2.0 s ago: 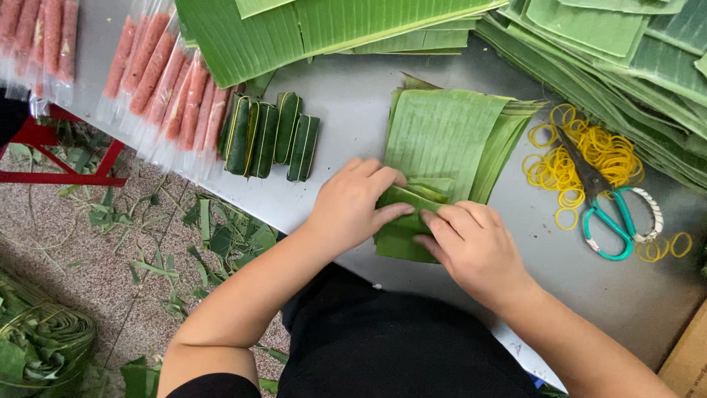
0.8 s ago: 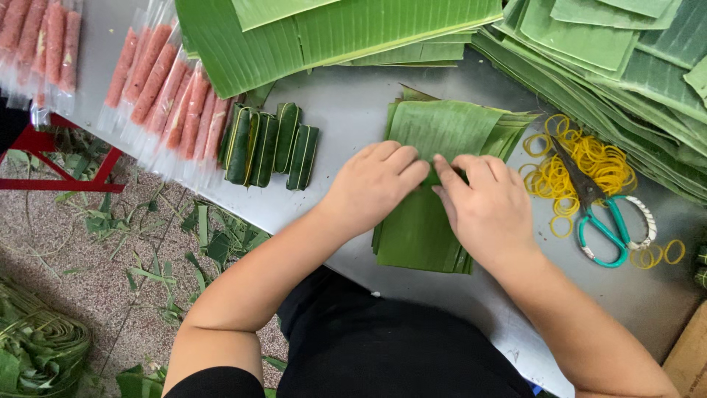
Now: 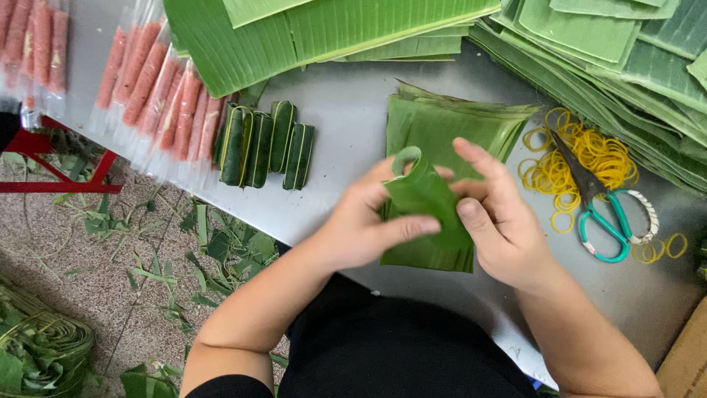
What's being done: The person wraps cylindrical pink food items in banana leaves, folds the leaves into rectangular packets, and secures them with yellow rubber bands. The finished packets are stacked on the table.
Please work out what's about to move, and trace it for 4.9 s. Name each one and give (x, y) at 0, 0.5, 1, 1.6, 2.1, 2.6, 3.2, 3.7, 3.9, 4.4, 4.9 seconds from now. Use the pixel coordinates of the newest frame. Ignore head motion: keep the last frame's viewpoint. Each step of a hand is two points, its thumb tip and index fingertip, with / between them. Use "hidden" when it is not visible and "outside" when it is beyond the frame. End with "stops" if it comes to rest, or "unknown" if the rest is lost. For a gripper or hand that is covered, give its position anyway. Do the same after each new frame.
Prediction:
light green banana leaf packet: (425, 205) (409, 228) (417, 246) (421, 276) (393, 249) (418, 275) (415, 264) (396, 264) (408, 293) (377, 268) (389, 218)
yellow rubber band: hidden hidden hidden hidden hidden hidden hidden (435, 233) (477, 211) (421, 252) (387, 219)
left hand: (431, 232)/(434, 198) (417, 253)/(414, 197) (414, 296)/(405, 196) (392, 273)/(431, 249) (390, 309)/(380, 199) (406, 302)/(427, 239) (419, 308)/(397, 218) (378, 324)/(407, 207) (393, 346)/(408, 235) (343, 316)/(397, 214) (386, 270)/(372, 175)
right hand: (459, 200)/(456, 145) (421, 274)/(407, 232) (418, 280)/(413, 219) (409, 279)/(404, 259) (423, 244)/(428, 194) (433, 249)/(423, 236) (533, 157)/(542, 160) (440, 233)/(437, 231) (477, 196)/(466, 209) (437, 223)/(431, 239) (404, 273)/(410, 271)

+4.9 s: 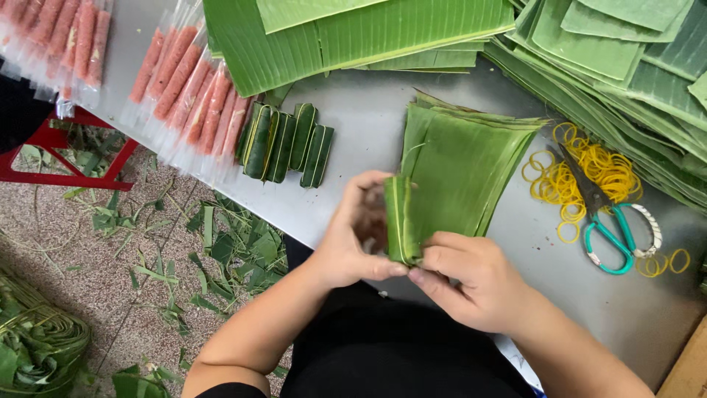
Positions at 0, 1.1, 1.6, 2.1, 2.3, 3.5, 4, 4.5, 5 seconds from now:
light green banana leaf packet: (402, 220) (417, 235) (333, 227) (308, 152) stops
yellow rubber band: (400, 221) (440, 258) (331, 229) hidden hidden hidden hidden hidden hidden
large pale banana leaf: (309, 12) (309, 12) (309, 12) outside outside (413, 140) (429, 149) (495, 131) outside
bunch of torn banana leaf strips: hidden hidden hidden hidden hidden hidden hidden (184, 96) (321, 161)
left hand: (398, 269)/(387, 179) (425, 278)/(400, 185) (337, 269)/(322, 182) (312, 202)/(313, 171) (331, 185)/(348, 145) (276, 150)/(286, 189) (345, 174)/(366, 147) (210, 168)/(225, 175) (335, 215)/(329, 171)
right hand: (414, 274)/(420, 273) (432, 269)/(416, 222) (410, 153)/(405, 152) outside (409, 40)/(422, 46) (488, 223)/(499, 178) (444, 222)/(443, 205) (520, 186)/(526, 167) (431, 83)/(395, 88)

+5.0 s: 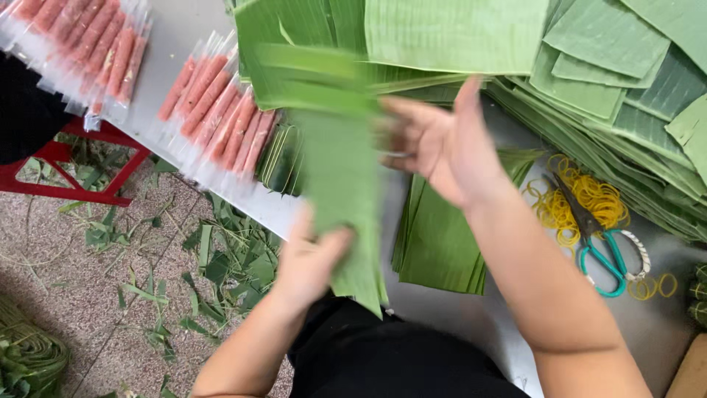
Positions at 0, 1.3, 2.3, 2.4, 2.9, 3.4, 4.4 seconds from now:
bunch of torn banana leaf strips: (337, 177) (458, 211) (452, 211) stops
left hand: (347, 227)/(342, 187) (417, 212)/(404, 197) (244, 146)/(238, 149) (233, 121)/(225, 114) (251, 118)/(239, 109) (406, 224)/(417, 212) (429, 234)/(437, 219)
right hand: (440, 113)/(407, 116) (437, 254)/(430, 232) (440, 260)/(422, 237) (438, 261)/(421, 237) (441, 260)/(421, 238) (454, 256)/(449, 245) (454, 243)/(455, 220)

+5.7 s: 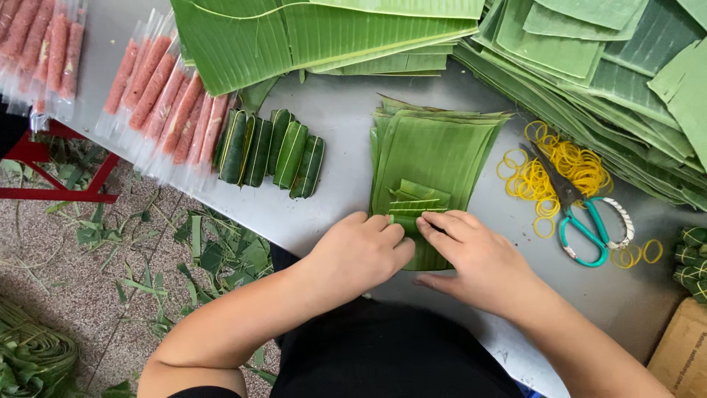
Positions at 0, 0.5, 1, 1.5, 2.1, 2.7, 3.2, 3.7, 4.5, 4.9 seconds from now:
bunch of torn banana leaf strips: (416, 210) (419, 207) (434, 203) (435, 186) hidden hidden hidden hidden hidden hidden
dark green banana leaf packet: (425, 182) (425, 182) (425, 182) (435, 186) (432, 146) (434, 206) (425, 244) (418, 245) (420, 253) (442, 267)
left hand: (389, 258)/(390, 253) (405, 207)/(405, 199) (421, 220)/(424, 202) (426, 200)/(429, 182) (422, 160)/(428, 112) (432, 214)/(445, 175) (427, 249)/(435, 188) (409, 285)/(423, 207) (417, 302)/(421, 227) (423, 305)/(451, 229)
right hand: (422, 281)/(423, 225) (429, 239)/(428, 218) (438, 223)/(438, 204) (441, 201)/(442, 177) (446, 161)/(446, 130) (451, 210)/(447, 160) (421, 283)/(427, 215) (412, 283)/(417, 225) (451, 262)/(453, 214) (459, 237)/(442, 234)

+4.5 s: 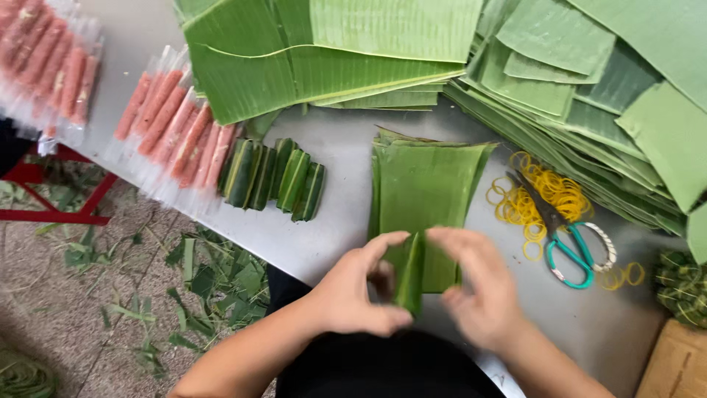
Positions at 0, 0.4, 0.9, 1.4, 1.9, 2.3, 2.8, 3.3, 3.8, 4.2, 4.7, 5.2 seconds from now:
large pale banana leaf: (394, 27) (394, 27) (394, 27) (394, 27) (394, 27) (394, 27) (394, 27) (394, 27) (385, 23) (359, 60) (393, 174) (225, 143)
dark green banana leaf packet: (411, 276) (433, 289) (426, 289) (404, 276) (382, 239) (342, 212) (398, 249) (357, 291) (307, 204) stops
yellow rubber band: hidden hidden hidden (434, 250) (391, 273) (391, 257) (405, 255) (374, 292) (312, 200) stops
left hand: (409, 324)/(411, 251) (414, 328)/(439, 253) (421, 329)/(411, 248) (385, 329)/(417, 231) (383, 286)/(378, 203) (373, 256)/(341, 175) (410, 286)/(384, 203) (353, 346)/(382, 245) (275, 233)/(285, 192) (301, 172)/(336, 153) (355, 207)/(372, 186) (241, 153)/(270, 130)
right hand: (439, 284)/(441, 239) (447, 261)/(431, 258) (504, 194)/(510, 189) (432, 266)/(433, 262) (408, 307)/(413, 305) (443, 330)/(418, 319) (417, 288)/(394, 260) (404, 257)/(389, 266) (365, 75)/(366, 47) (410, 138)/(412, 143) (454, 239)/(430, 229) (469, 291)/(463, 294)

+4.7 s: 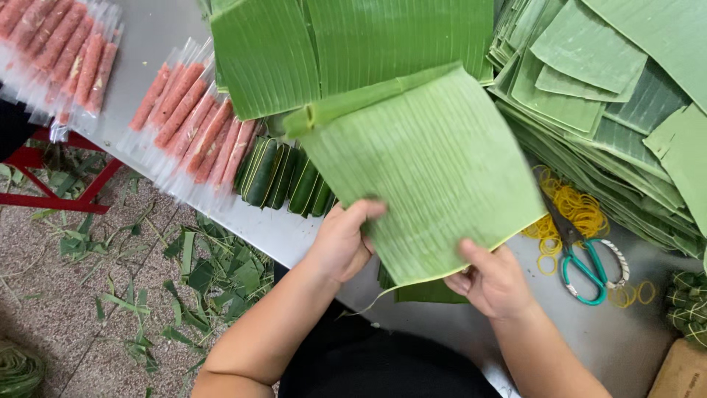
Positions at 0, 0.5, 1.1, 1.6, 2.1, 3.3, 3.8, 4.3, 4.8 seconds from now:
large pale banana leaf: (420, 177) (263, 138) (380, 172) (240, 162) (371, 182) (423, 277) (425, 293) (438, 292) (418, 307)
left hand: (375, 208)/(392, 188) (270, 149)/(297, 126) (362, 203)/(376, 198) (260, 175)/(261, 147) (398, 205)/(415, 196) (392, 219)/(429, 232) (444, 283)/(443, 274) (440, 303)/(425, 289) (407, 304)/(393, 302)
right hand: (473, 244)/(448, 233) (488, 296)/(480, 299) (457, 258)/(444, 286) (639, 244)/(609, 285) (428, 278)/(430, 299) (439, 323)/(428, 289) (442, 281)/(441, 244) (449, 278)/(445, 270) (427, 317)/(421, 305)

